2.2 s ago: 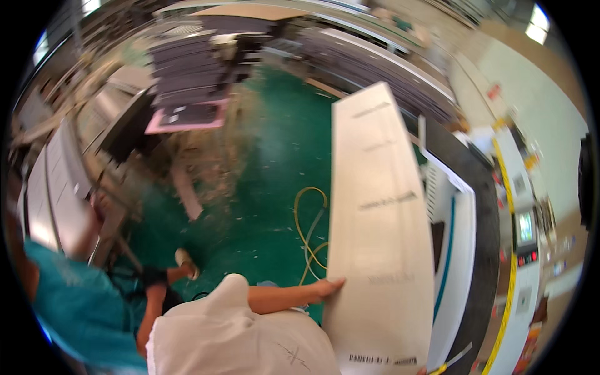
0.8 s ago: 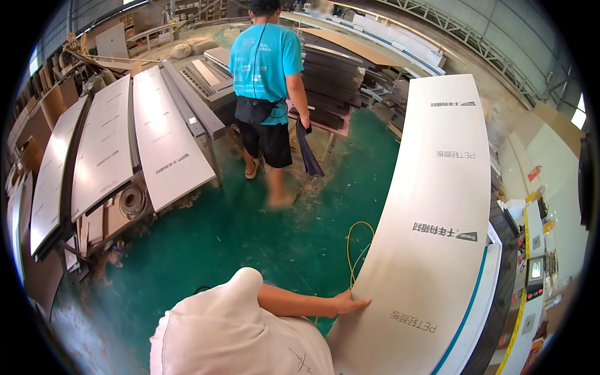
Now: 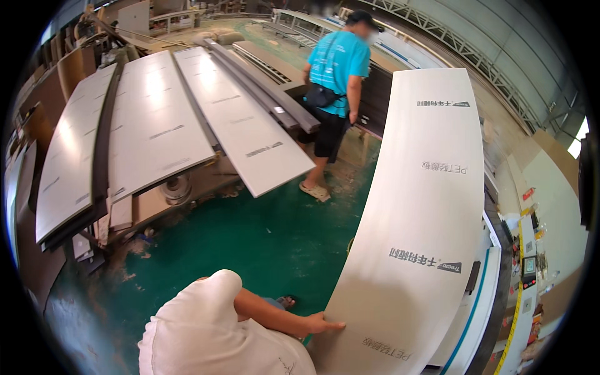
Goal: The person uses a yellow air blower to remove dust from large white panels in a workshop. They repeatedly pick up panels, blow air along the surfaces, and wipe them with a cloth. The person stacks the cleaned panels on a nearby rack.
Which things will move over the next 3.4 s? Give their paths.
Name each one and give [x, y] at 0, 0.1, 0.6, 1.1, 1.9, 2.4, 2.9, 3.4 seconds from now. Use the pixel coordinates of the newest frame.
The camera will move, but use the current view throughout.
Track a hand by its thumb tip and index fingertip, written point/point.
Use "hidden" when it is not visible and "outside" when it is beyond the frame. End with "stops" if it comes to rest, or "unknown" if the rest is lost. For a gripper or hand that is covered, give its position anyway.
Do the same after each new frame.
long white panel: [417, 239] [394, 246] [294, 239] [215, 196] [224, 172] [232, 158] [231, 132] [241, 148]
yellow air blow gun with hose: hidden hidden hidden hidden [324, 272] [328, 237] [326, 191] [349, 225]
left hand: [345, 325]/[339, 319] [315, 336]/[312, 329] [229, 339]/[236, 335] [181, 283]/[188, 292] [199, 215]/[204, 227] [217, 202]/[217, 208] [216, 166]/[214, 170] [215, 160]/[209, 149]
right hand: [376, 348]/[378, 350] [362, 354]/[365, 355] [309, 355]/[314, 355] [295, 350]/[300, 352] [315, 272]/[326, 275] [322, 235]/[322, 238] [317, 187]/[323, 197] [341, 229]/[343, 228]

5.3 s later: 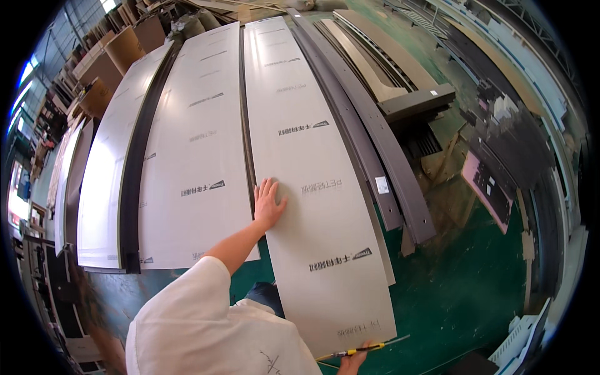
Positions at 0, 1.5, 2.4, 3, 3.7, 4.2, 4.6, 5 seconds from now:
long white panel: [309, 178] [305, 155] [328, 102] [328, 102] hidden hidden hidden hidden
yellow air blow gun with hose: [370, 348] [353, 341] [430, 349] [509, 311] [561, 267] [565, 230] [566, 218] [567, 239]
left hand: [285, 199]/[276, 183] [323, 265]/[328, 248] [401, 291]/[397, 292] [504, 272]/[500, 272] [514, 240]/[512, 243] [535, 222]/[532, 221] [537, 209]/[535, 210] [553, 195]/[552, 195]
right hand: [371, 340]/[364, 334] [348, 341]/[351, 339] [428, 355]/[425, 350] [506, 317]/[507, 314] [561, 270]/[559, 267] [566, 233]/[564, 232] [567, 221]/[565, 219] [568, 238]/[566, 239]

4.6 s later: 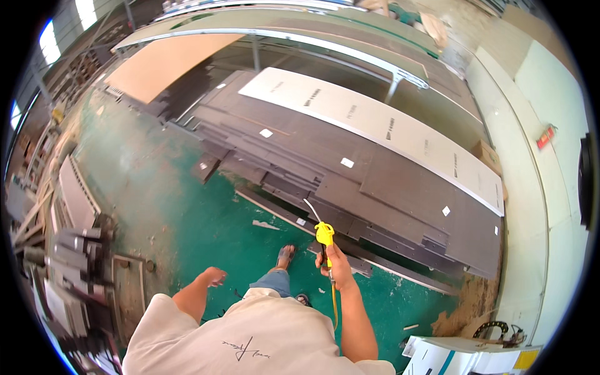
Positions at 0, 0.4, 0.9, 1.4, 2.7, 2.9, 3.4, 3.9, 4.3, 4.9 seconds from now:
long white panel: [384, 127] [384, 127] [377, 125] [391, 143] [358, 166] [354, 165] [331, 166] [338, 183] [340, 206] [324, 224]
yellow air blow gun with hose: [324, 234] [415, 233] [398, 215] [445, 234] [415, 250] [410, 247] [395, 227] [390, 220] [396, 214] [389, 166]
left hand: [225, 273]/[225, 276] [301, 154]/[299, 155] [370, 122]/[369, 113] [383, 113]/[383, 107] [290, 184]/[289, 188] [289, 172]/[293, 175] [320, 173]/[320, 183] [312, 193]/[311, 201] [267, 226]/[275, 232] [257, 234]/[267, 235]
right hand: [330, 245]/[321, 244] [411, 236]/[406, 239] [397, 216]/[385, 220] [437, 232]/[430, 240] [421, 255]/[411, 258] [414, 253]/[406, 256] [395, 243]/[395, 250] [385, 235]/[382, 227] [390, 223]/[389, 223] [387, 170]/[395, 175]

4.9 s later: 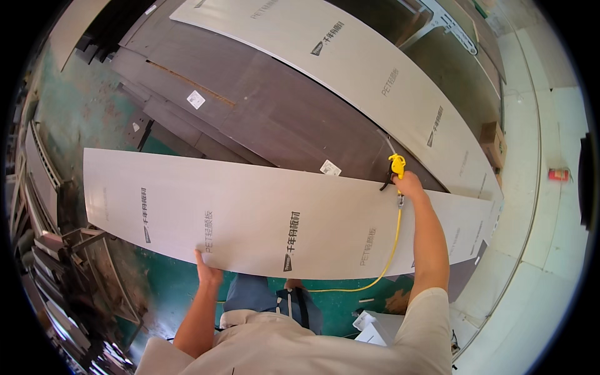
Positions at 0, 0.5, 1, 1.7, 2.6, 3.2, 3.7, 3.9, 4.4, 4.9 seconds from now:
long white panel: [286, 225] [340, 259] [377, 301] [338, 355] outside outside outside outside outside outside
yellow air blow gun with hose: [397, 166] [392, 192] [413, 253] [408, 358] outside outside outside outside outside outside
left hand: [197, 248]/[211, 242] [194, 256]/[206, 253] [216, 267]/[230, 265] [220, 267]/[232, 269] [244, 352]/[249, 351] [286, 373]/[288, 368] outside outside outside outside
right hand: [392, 174]/[401, 180] [386, 205]/[393, 207] [405, 265]/[404, 264] [392, 364]/[387, 360] outside outside outside outside outside outside

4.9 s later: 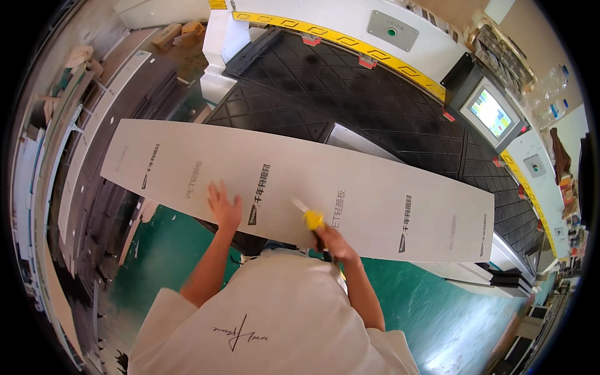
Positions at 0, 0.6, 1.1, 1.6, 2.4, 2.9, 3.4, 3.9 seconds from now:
long white panel: [300, 192] [329, 202] [381, 209] [395, 206] [254, 169] stops
yellow air blow gun with hose: [314, 221] [408, 283] [412, 291] [431, 211] [479, 284] [489, 292] [464, 266] [442, 254]
left hand: [236, 196]/[219, 181] [350, 169]/[350, 150] [384, 243]/[392, 224] [391, 194]/[384, 173] [476, 205]/[478, 188] [476, 261]/[483, 252] [403, 244]/[397, 231] [366, 250]/[352, 238]
right hand: [319, 225]/[313, 234] [404, 286]/[395, 287] [413, 297]/[409, 298] [427, 213]/[423, 214] [479, 289]/[476, 290] [488, 296]/[484, 297] [465, 272]/[460, 273] [446, 254]/[442, 260]

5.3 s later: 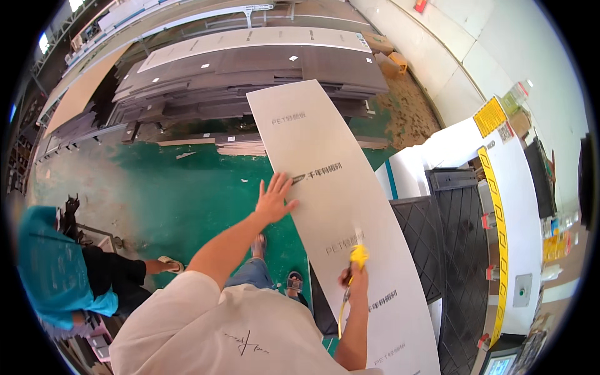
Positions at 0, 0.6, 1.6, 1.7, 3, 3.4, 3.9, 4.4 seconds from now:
yellow air blow gun with hose: [359, 256] [307, 127] [368, 255] [368, 262] [357, 292] [299, 295] [302, 306] [223, 248]
small metal scraper blade: hidden hidden hidden hidden hidden hidden [386, 283] [323, 212]
left hand: [296, 202]/[288, 179] [260, 108]/[256, 95] [270, 123]/[270, 112] [275, 130]/[276, 117] [355, 310]/[349, 313] [299, 312]/[296, 298] [305, 317]/[290, 309] [225, 253]/[218, 253]
right hand: [356, 260]/[351, 264] [304, 133]/[303, 139] [358, 245]/[352, 247] [357, 253]/[352, 255] [517, 327]/[520, 326] [532, 309]/[535, 305] [385, 284]/[386, 282] [320, 214]/[322, 211]

